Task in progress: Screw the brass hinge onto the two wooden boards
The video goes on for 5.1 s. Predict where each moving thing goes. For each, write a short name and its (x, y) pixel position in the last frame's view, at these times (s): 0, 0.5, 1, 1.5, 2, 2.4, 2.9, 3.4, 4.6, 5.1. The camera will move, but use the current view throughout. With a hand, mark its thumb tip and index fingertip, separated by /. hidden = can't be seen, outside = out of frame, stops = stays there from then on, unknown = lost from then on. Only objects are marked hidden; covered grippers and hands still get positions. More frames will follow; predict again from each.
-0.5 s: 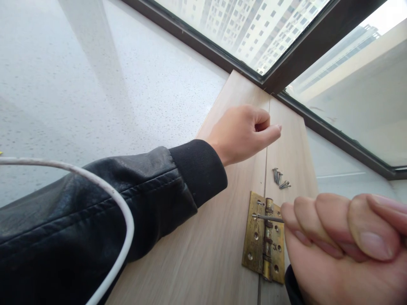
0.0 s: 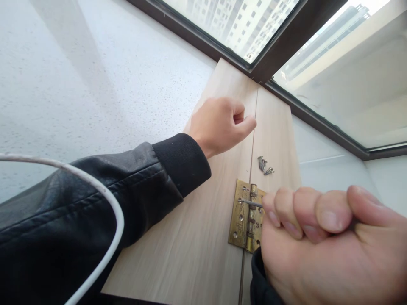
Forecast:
black-handled screwdriver: (261, 206) (269, 209) (277, 217) (284, 225) (331, 246) (298, 197) (298, 196) (306, 262) (297, 263) (298, 264)
small metal screw: (242, 201) (244, 202) (242, 201) (251, 214) stops
small metal screw: hidden hidden hidden hidden hidden hidden (269, 181) (263, 242) (256, 234) (257, 235)
left hand: (249, 118)/(230, 128) (227, 117)/(221, 112) (226, 115)/(220, 117) (228, 107)/(212, 121) (220, 109)/(196, 130) (215, 104)/(196, 127) (224, 108)/(201, 131) (234, 127)/(211, 136) stops
right hand: (351, 184)/(341, 237) (336, 220)/(334, 246) (287, 198)/(310, 207) (339, 209)/(342, 252) outside/(386, 288) (276, 184)/(278, 178) (277, 184)/(276, 190) (276, 241)/(276, 247) (268, 238)/(256, 240) (271, 241)/(261, 237)

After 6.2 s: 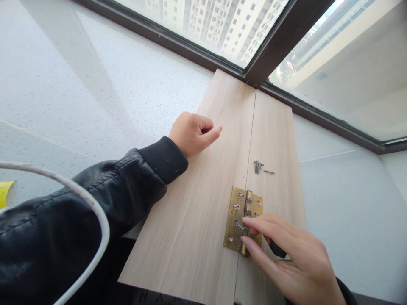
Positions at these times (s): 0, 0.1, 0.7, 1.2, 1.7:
right hand: (251, 232)/(245, 226) (253, 230)/(245, 228) (250, 229)/(245, 230) (247, 228)/(245, 229) (248, 224)/(244, 225)

